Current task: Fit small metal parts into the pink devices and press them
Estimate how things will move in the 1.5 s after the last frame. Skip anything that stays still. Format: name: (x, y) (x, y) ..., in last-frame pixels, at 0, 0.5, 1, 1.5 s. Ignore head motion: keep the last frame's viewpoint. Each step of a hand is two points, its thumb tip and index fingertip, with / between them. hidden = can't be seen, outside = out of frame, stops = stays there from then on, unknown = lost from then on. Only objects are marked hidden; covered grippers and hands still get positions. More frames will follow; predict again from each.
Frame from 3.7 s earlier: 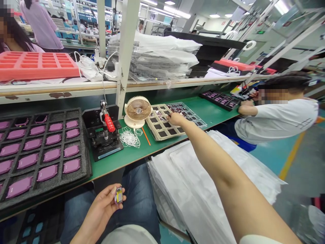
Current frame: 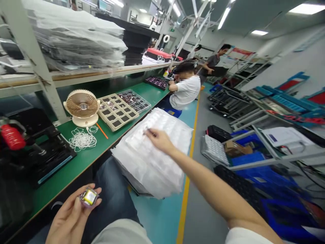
pink device with exposed yellow-edged battery: (89, 197) (103, 191) (116, 186) (94, 215)
black tweezers: (151, 132) (154, 130) (157, 129) (113, 186)
small silvery metal part: (145, 132) (145, 131) (146, 130) (99, 196)
right hand: (144, 134)/(145, 139) (159, 111)/(162, 109) (148, 130)/(151, 132) (104, 192)/(106, 196)

